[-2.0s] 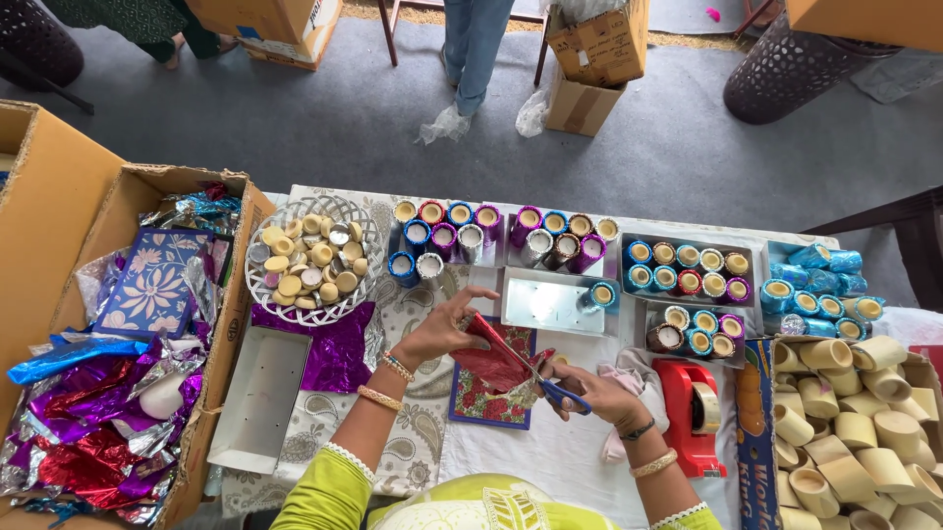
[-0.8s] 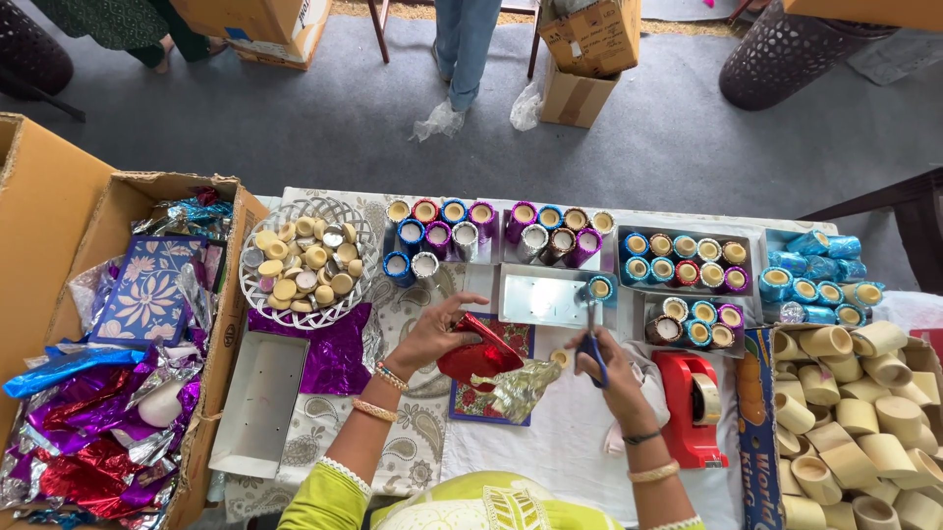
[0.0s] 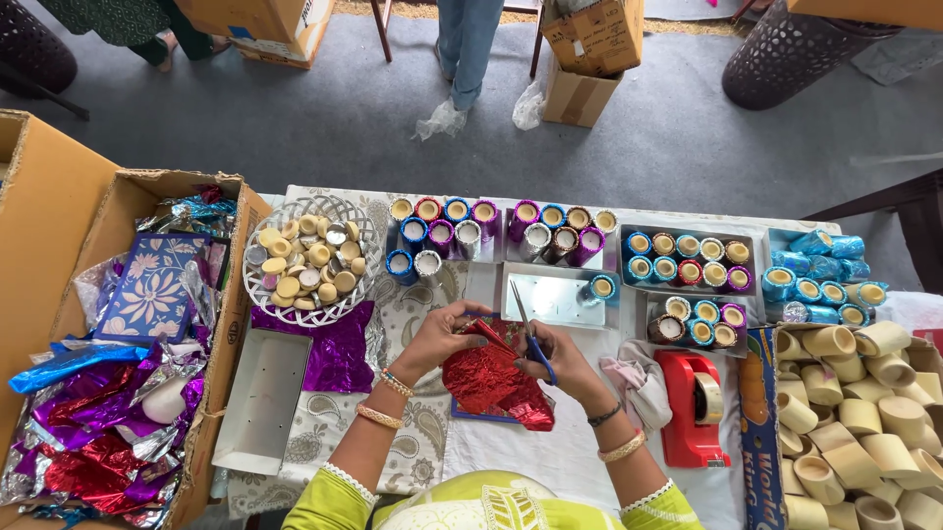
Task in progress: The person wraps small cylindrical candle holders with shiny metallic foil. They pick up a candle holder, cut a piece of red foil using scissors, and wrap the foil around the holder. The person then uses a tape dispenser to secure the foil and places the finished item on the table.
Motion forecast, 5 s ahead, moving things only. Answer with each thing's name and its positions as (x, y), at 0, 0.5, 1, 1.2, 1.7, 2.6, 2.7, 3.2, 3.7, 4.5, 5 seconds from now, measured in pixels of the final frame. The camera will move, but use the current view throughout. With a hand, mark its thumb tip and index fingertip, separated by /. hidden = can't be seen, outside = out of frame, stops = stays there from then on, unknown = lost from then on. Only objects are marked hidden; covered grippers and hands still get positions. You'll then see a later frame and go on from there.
blue-handled scissors: (532, 339) (567, 367) (566, 424) (562, 418) (546, 399) (535, 392) (535, 390) (534, 388) (556, 385) (598, 437) (598, 437)
red and silver foil sheet: (519, 397) (513, 394) (508, 393) (510, 389) (503, 396) (481, 394) (485, 392) (486, 407) (514, 427) (511, 393) (501, 360)
red foil piece: (477, 371) (472, 364) (467, 361) (461, 366) (471, 364) (476, 364) (477, 362) (481, 377) (491, 385) (501, 350) (447, 324)
left hand: (485, 343)/(491, 313) (468, 336)/(472, 327) (463, 332)/(466, 324) (470, 336)/(474, 330) (477, 341)/(483, 333) (485, 346)/(491, 339) (487, 346)/(493, 339) (490, 351)/(498, 345) (496, 355)/(501, 349) (473, 328)/(478, 324) (419, 325)/(422, 319)
right hand: (516, 368)/(524, 352) (572, 394)/(553, 376) (580, 447)/(562, 440) (573, 440)/(558, 435) (563, 428)/(542, 421) (544, 426)/(531, 415) (537, 426)/(531, 412) (547, 419)/(532, 411) (564, 407)/(549, 401) (581, 404)/(592, 387) (544, 365)/(542, 353)

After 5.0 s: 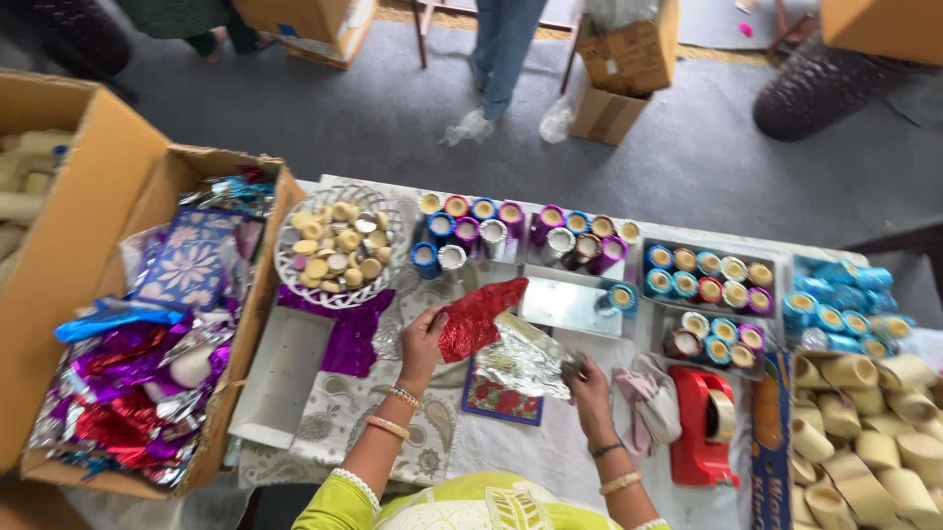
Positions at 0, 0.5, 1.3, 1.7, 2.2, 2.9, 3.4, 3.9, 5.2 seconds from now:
red and silver foil sheet: (523, 361) (577, 384) (572, 381) (566, 383) (565, 380) (565, 384) (565, 384) (575, 380) (542, 374)
red foil piece: (476, 318) (244, 383) hidden hidden hidden hidden hidden hidden hidden
left hand: (448, 316)/(451, 311) (220, 394)/(232, 386) (214, 454)/(204, 452) (193, 469)/(187, 462) (194, 469)/(191, 486) (183, 469)/(175, 468) (182, 483)/(170, 479) (377, 383)/(374, 362) (506, 395)/(515, 374)
right hand: (565, 370)/(564, 358) (599, 402)/(603, 391) (600, 406)/(598, 391) (597, 412)/(593, 394) (596, 410)/(591, 393) (595, 414)/(591, 397) (594, 404)/(595, 396) (615, 387)/(611, 384) (587, 352)/(587, 360)

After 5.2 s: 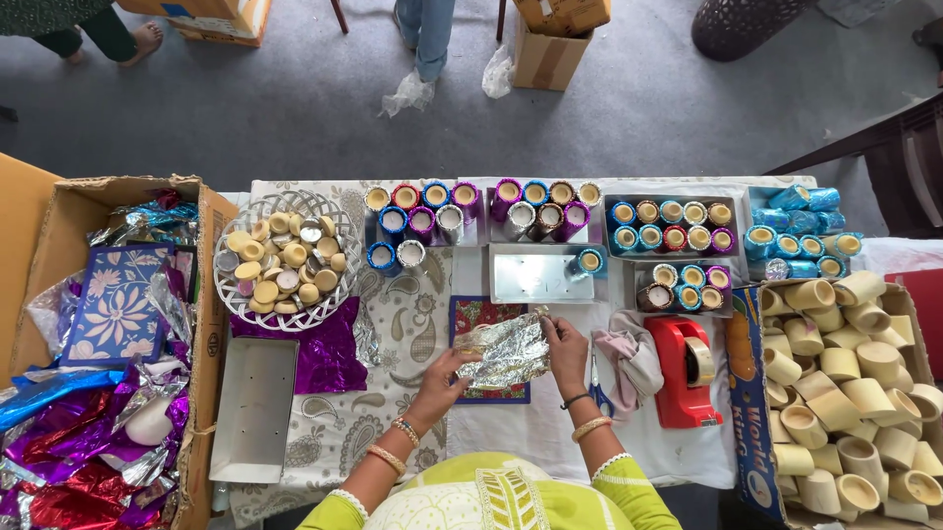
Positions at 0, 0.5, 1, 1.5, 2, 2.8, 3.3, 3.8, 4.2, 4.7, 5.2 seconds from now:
red and silver foil sheet: (504, 350) (487, 356) (450, 357) (465, 342) (486, 338) (491, 342) (490, 337) stops
cream cylindrical candle holder: hidden hidden hidden (537, 335) (487, 352) (485, 354) (487, 355) (486, 348) (483, 347) (492, 349) (495, 352)
left hand: (471, 379)/(477, 357) (463, 392)/(460, 346) (442, 412)/(416, 360) (478, 414)/(441, 365) (506, 416)/(468, 365) (452, 392)/(466, 365) (469, 378)/(469, 371) (470, 349)/(462, 348) (465, 340)/(457, 341) (475, 354)/(480, 345) (483, 354)/(483, 347)
right hand: (545, 320)/(546, 327) (527, 316)/(530, 324) (500, 363)/(496, 329) (520, 346)/(540, 325) (485, 367)/(490, 337) (482, 402)/(489, 351) (503, 373)/(493, 351) (498, 352)/(501, 346) (495, 345)/(502, 341) stops

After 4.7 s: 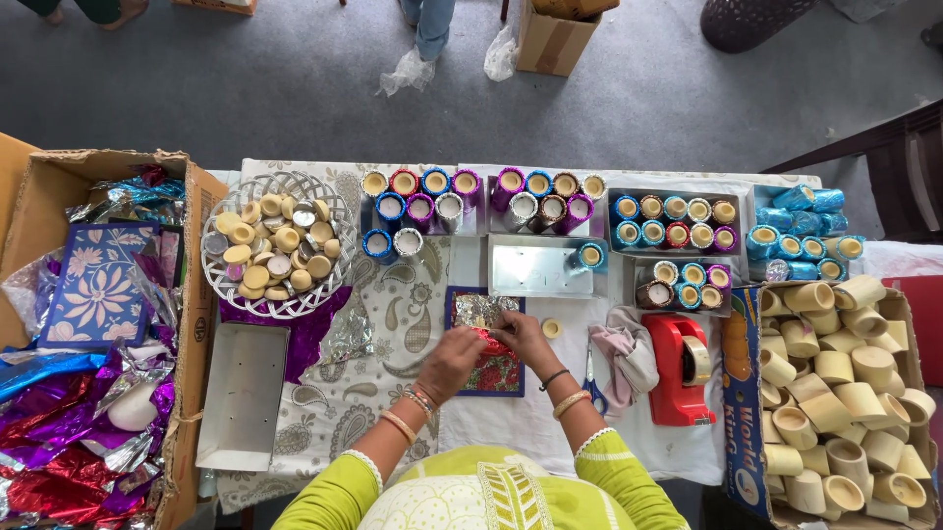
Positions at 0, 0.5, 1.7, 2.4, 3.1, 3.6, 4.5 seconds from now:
left hand: (471, 345)/(476, 337) (479, 346)/(479, 339) (480, 346)/(481, 333) (480, 346)/(479, 333) (476, 345)/(462, 317) (469, 335)/(466, 319) (477, 361)/(486, 345)
right hand: (491, 333)/(498, 331) (493, 330)/(498, 328) (535, 313)/(536, 309) (515, 323)/(514, 316) (480, 355)/(474, 322) (484, 345)/(481, 324) (484, 346)/(490, 319)

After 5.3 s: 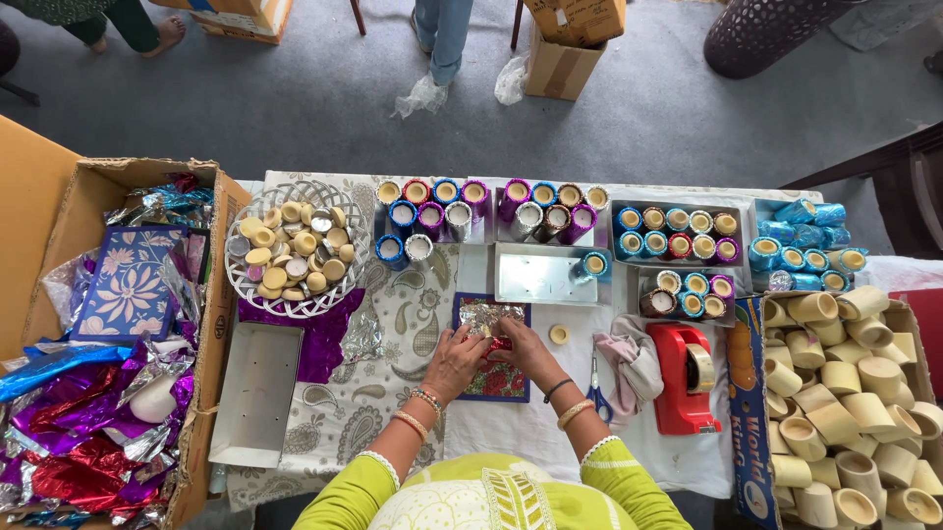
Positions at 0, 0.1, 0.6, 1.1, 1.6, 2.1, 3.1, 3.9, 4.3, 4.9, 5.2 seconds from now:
right hand: (491, 356)/(498, 334) (494, 356)/(499, 336) (497, 355)/(500, 338) (574, 344)/(573, 334) (599, 448)/(603, 442) (597, 450)/(606, 428) (724, 416)/(732, 408) (714, 418)/(714, 414) (713, 426)/(730, 426) (707, 431)/(724, 430) (705, 433)/(725, 435)

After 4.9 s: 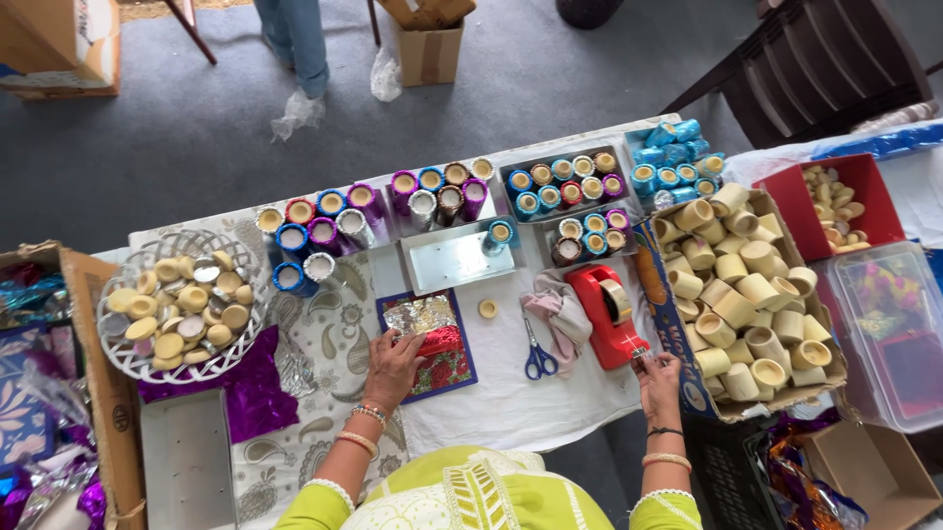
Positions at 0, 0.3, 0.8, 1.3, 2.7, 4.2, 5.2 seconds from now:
left hand: (422, 358)/(423, 333) (420, 359)/(422, 335) (421, 361)/(424, 337) (421, 363)/(424, 340) (423, 365)/(422, 344) (414, 327)/(416, 318) (413, 349)/(419, 340)
right hand: (645, 356)/(658, 351) (644, 358)/(660, 355) (598, 378)/(614, 376) (436, 328)/(446, 312) (450, 337)/(439, 323) (441, 350)/(426, 326) (445, 343)/(437, 334)

